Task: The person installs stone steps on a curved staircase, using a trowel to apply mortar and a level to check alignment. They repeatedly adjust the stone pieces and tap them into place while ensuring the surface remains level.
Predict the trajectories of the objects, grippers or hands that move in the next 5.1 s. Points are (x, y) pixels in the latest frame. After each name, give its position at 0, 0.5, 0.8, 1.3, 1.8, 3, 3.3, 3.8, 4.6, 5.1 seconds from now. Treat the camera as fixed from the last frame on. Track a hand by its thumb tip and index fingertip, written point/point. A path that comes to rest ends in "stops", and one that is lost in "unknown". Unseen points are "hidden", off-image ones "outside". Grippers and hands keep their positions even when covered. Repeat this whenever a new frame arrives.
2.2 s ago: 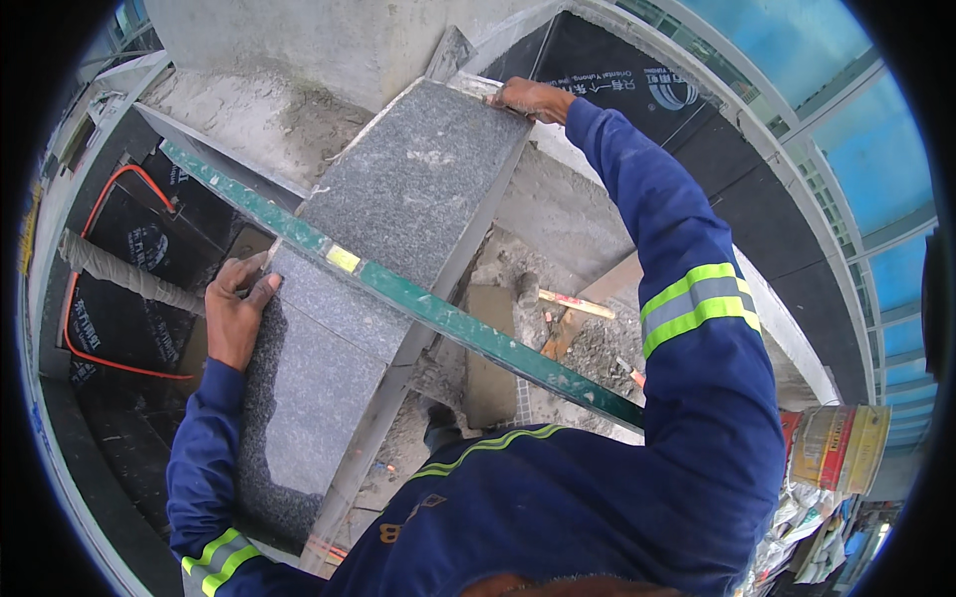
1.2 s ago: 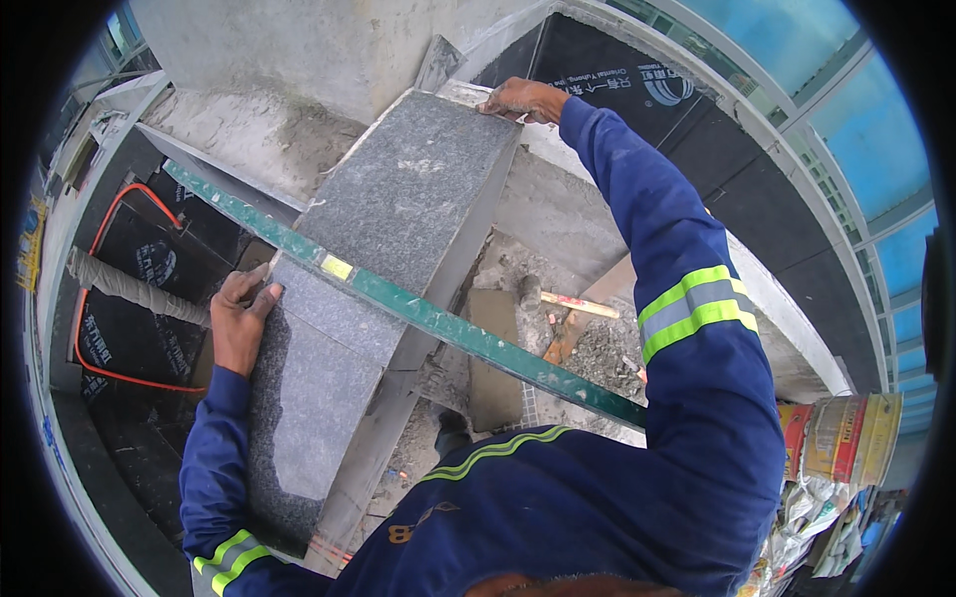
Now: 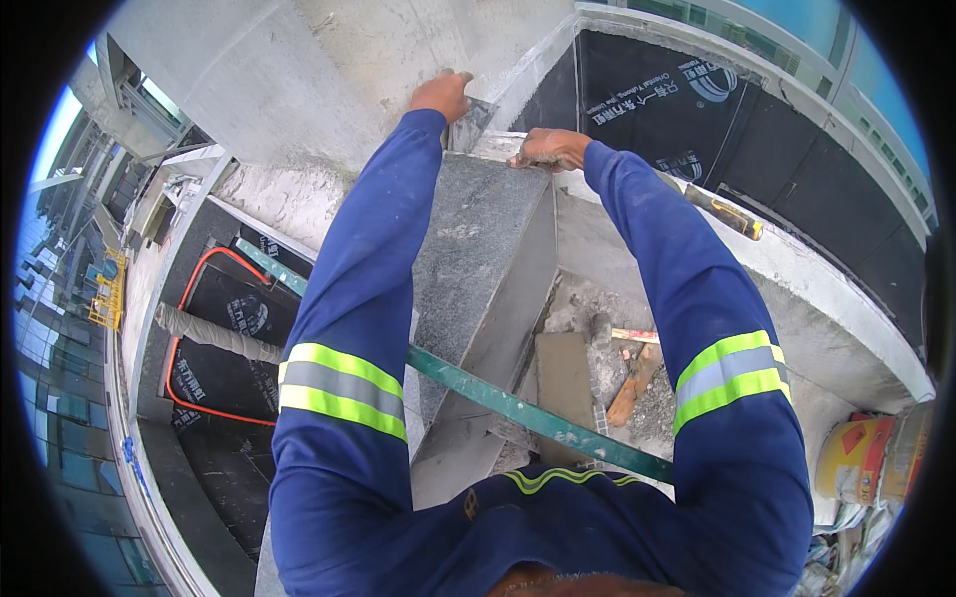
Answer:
left hand: (463, 104)/(463, 89) (469, 101)/(469, 98) (464, 111)/(468, 106) (464, 101)/(467, 97) (467, 103)/(466, 99) (450, 141)/(452, 137) (445, 150)/(446, 152) (446, 151)/(452, 154) (450, 142)/(450, 149) (444, 146)/(444, 153)
right hand: (507, 168)/(520, 167) (512, 167)/(522, 163) (509, 175)/(523, 176) (506, 164)/(517, 165) (523, 138)/(531, 139) (502, 111)/(490, 89) (484, 113)/(477, 93) (483, 112)/(475, 90) (456, 100)/(471, 92) (461, 106)/(468, 102)

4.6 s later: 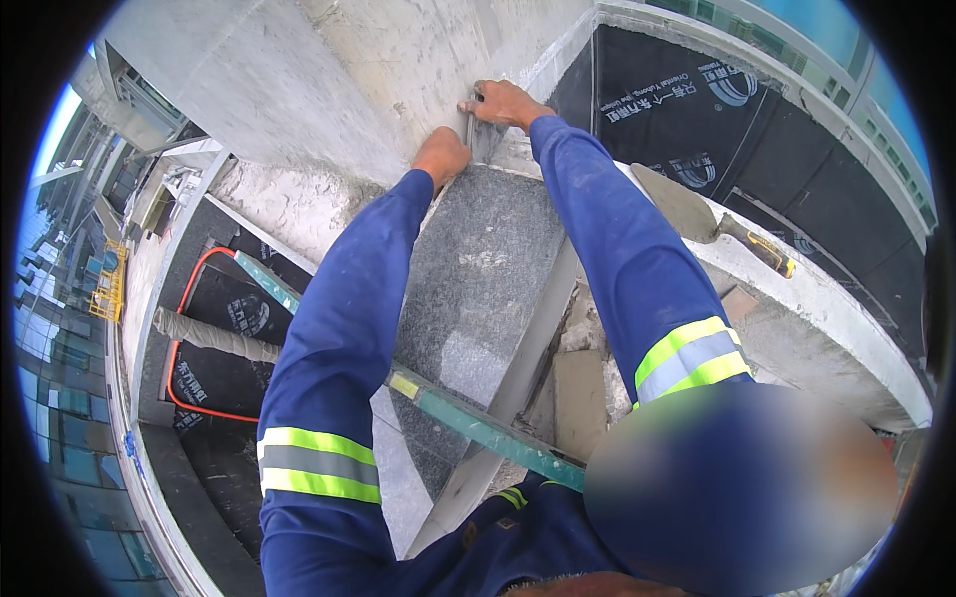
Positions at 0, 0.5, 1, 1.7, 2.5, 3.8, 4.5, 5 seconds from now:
right hand: (461, 104)/(477, 94) (467, 110)/(474, 106) (471, 115)/(472, 112) (454, 110)/(481, 102) (505, 111)/(503, 98) unknown

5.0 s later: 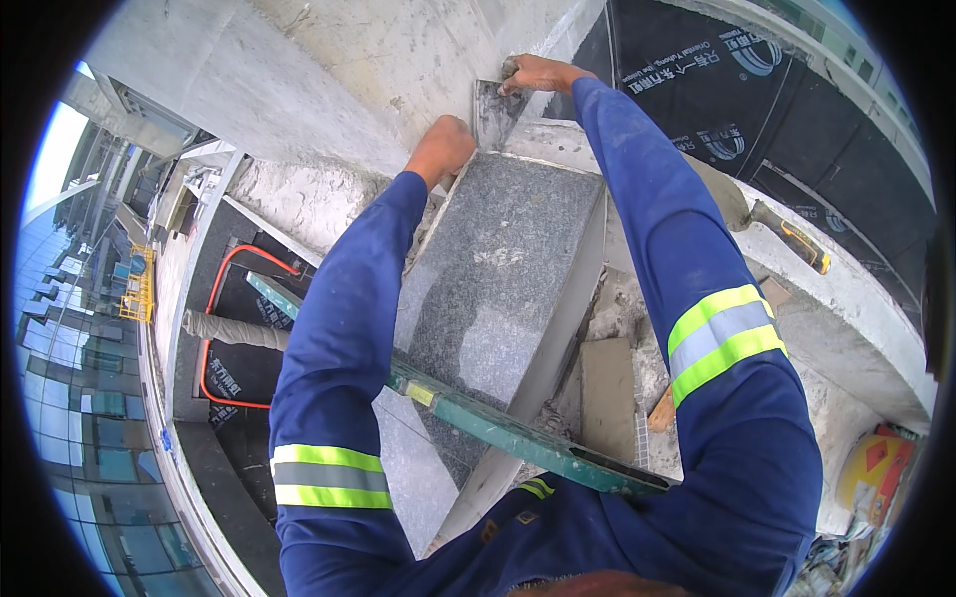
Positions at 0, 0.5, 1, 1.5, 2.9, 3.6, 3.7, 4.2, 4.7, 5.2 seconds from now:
short dark stick-like tool: hidden hidden hidden hidden (696, 487) (541, 502) (549, 516) (535, 531) hidden hidden
left hand: (457, 142)/(467, 144) (460, 145)/(462, 154) (404, 273)/(401, 242) (370, 450)/(361, 422) (484, 498)/(473, 426) (486, 515)/(466, 434) (488, 516)/(468, 433) (486, 522)/(471, 442) stops
right hand: (504, 92)/(508, 76) (509, 91)/(502, 79) (569, 164)/(553, 133) (595, 279)/(567, 216) (667, 487)/(649, 461) (534, 519)/(540, 497) (538, 531)/(543, 505) (536, 546)/(525, 514) (524, 521)/(516, 501) (499, 519)/(513, 497)

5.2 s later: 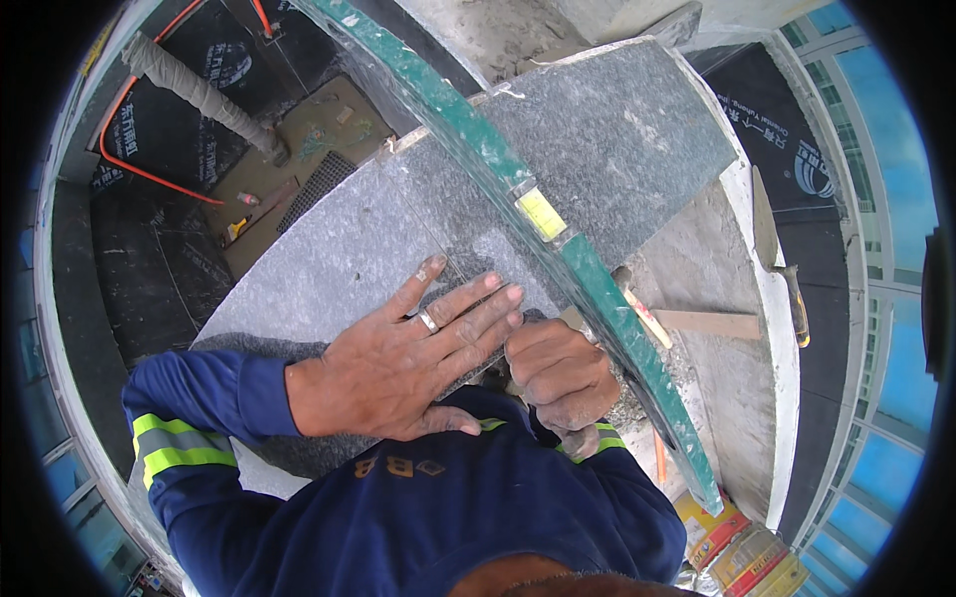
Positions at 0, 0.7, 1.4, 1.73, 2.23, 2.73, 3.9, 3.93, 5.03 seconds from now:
short dark stick-like tool: hidden hidden hidden hidden hidden hidden (558, 425) (556, 425) (561, 396)
left hand: (476, 435)/(508, 319) (423, 253)/(414, 210) (356, 153)/(392, 143) (371, 156)/(391, 150) (406, 173)/(386, 150) (399, 173)/(379, 152) (454, 419)/(500, 301) (448, 422)/(493, 304) (311, 278)/(271, 197)
right hand: (575, 438)/(555, 405) (554, 432)/(545, 399) (566, 440)/(539, 400) (563, 437)/(539, 402) (558, 433)/(534, 401) (535, 441)/(532, 405) (548, 432)/(542, 416) (547, 429)/(543, 413) (545, 395)/(548, 393)

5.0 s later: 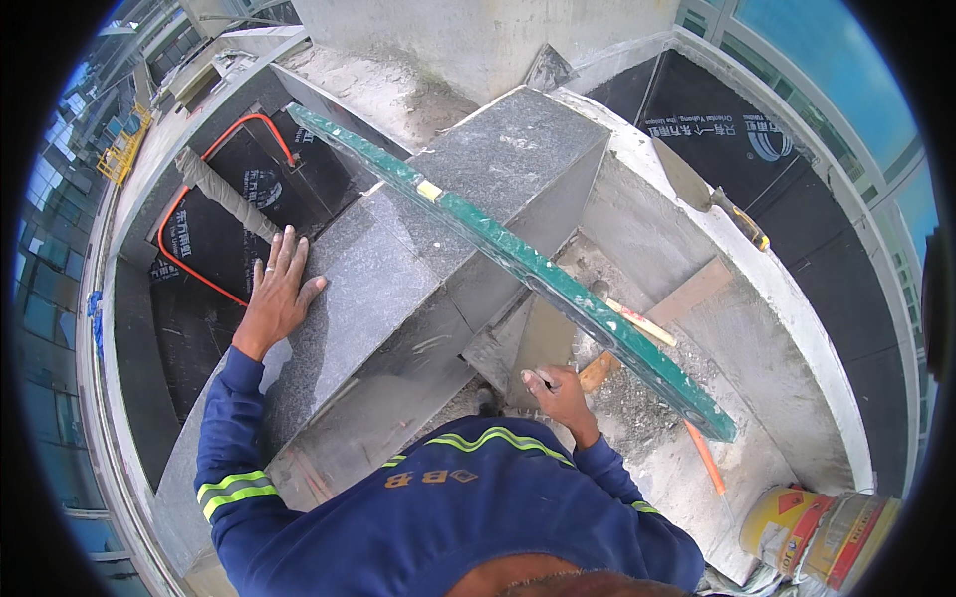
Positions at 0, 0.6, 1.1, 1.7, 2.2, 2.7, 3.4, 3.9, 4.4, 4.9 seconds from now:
short dark stick-like tool: (545, 381) (621, 398) (822, 326) hidden hidden hidden hidden hidden hidden hidden
left hand: (326, 284)/(302, 237) (349, 297)/(334, 236) (369, 238)/(358, 194) (373, 249)/(373, 210) (377, 258)/(375, 215) (377, 259)/(375, 216) unknown
right hand: (527, 380)/(534, 383) (605, 398)/(614, 403) (807, 329)/(802, 329) (607, 121)/(606, 125) (592, 123)/(603, 129) (581, 124)/(603, 125) (581, 125)/(599, 132) (580, 127)/(602, 134) (590, 132)/(606, 141) (589, 118)/(600, 124)

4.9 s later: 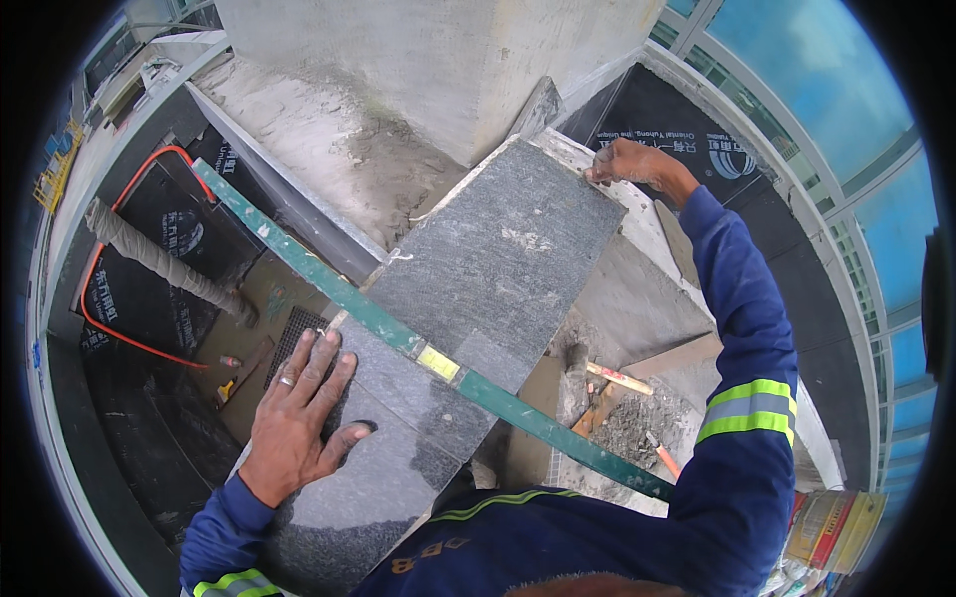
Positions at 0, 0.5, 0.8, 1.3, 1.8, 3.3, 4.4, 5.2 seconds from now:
left hand: (372, 431)/(351, 358) (374, 431)/(352, 360) (374, 435)/(354, 360) (376, 432)/(354, 358) (378, 439)/(356, 362) (369, 454)/(339, 372) unknown
right hand: (588, 174)/(596, 180) (532, 93)/(561, 85) (535, 96)/(561, 84) (526, 101)/(556, 90) (528, 105)/(564, 91) (542, 90)/(568, 82) (533, 100)/(559, 86) (526, 104)/(553, 91)

